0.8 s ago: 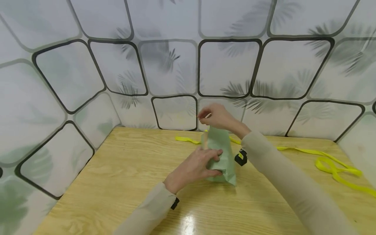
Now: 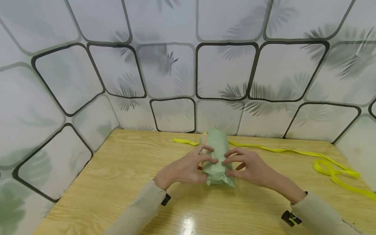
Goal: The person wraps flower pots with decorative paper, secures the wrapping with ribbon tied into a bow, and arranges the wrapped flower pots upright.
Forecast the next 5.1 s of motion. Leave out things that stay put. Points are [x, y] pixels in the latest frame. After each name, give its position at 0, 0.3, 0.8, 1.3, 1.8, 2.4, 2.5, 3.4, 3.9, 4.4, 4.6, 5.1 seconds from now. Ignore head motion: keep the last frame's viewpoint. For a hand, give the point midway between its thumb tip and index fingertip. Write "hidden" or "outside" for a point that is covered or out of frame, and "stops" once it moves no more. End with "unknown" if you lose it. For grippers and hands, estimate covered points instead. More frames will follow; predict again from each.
yellow ribbon: [314, 154] [314, 154] [314, 154] [314, 154] [314, 154] [316, 154] [315, 154] [291, 151] [286, 149] [284, 149] [281, 149] [271, 146]
left hand: [212, 169] [212, 169] [210, 170] [210, 170] [189, 144] [183, 152] [181, 153] [165, 124] [161, 128] [157, 133] [153, 134] [143, 132]
right hand: [223, 169] [221, 171] [217, 171] stops

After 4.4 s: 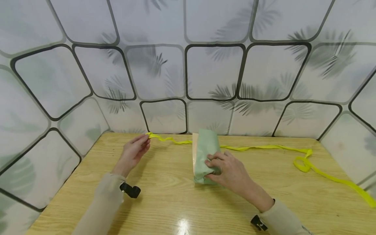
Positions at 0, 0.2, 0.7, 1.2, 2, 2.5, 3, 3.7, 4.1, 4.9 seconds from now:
yellow ribbon: [271, 147] [269, 147] [260, 144] [252, 144] [239, 145] [230, 146] [233, 148] [241, 153] stops
left hand: [148, 135] [144, 136] [133, 134] [125, 136] [108, 138] [96, 139] unknown

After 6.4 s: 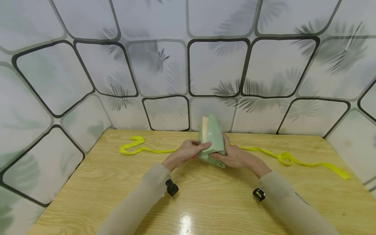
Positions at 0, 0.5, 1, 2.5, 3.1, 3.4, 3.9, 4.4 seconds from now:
flower pot wrapped in green paper: [211, 140] [211, 146] [211, 155] [206, 155] stops
yellow ribbon: [242, 148] [242, 148] [242, 148] [244, 161] [189, 161] stops
left hand: [209, 144] [207, 152] [206, 159] [154, 161] [139, 150] [135, 145] [132, 157] [135, 152]
right hand: [216, 141] [215, 148] [216, 157] [204, 165] stops

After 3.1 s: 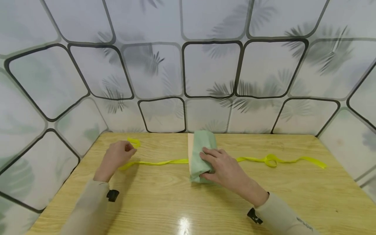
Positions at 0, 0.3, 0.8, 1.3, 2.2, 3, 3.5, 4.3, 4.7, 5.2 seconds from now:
yellow ribbon: [186, 161] [186, 161] [185, 161] [185, 161] [185, 161] [185, 160] [204, 141] stops
left hand: [135, 152] [131, 147] [129, 159] [131, 154] [160, 127] [204, 133] [201, 169] [203, 169] [207, 173] [206, 167]
right hand: [200, 165] [201, 165] [201, 165] [201, 165] [201, 166] [201, 165] [201, 165] [215, 148] [214, 145] [217, 147]

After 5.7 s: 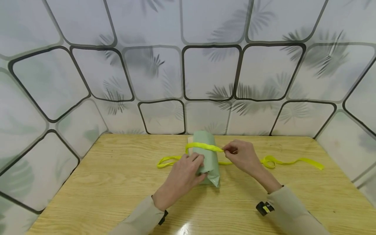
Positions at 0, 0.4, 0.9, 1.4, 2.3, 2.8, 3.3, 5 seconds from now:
yellow ribbon: [206, 146] [209, 148] [214, 148] [222, 150] [232, 156] [235, 158] [237, 159] [242, 161]
right hand: [224, 151] [229, 151] [238, 151] [246, 153] [264, 160] [275, 164] [288, 167] [309, 170]

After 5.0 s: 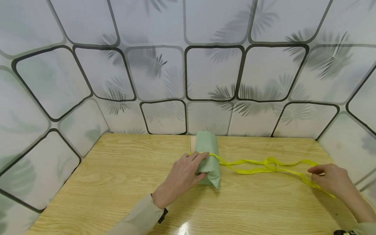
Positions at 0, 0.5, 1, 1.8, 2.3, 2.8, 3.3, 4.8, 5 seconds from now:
yellow ribbon: [244, 162] hidden hidden [241, 161] [234, 163] [230, 160] [231, 162] [240, 156] [240, 156]
left hand: [208, 165] [209, 165] [209, 165] [208, 166] [208, 166] [208, 165] [208, 166] [197, 169] [196, 169]

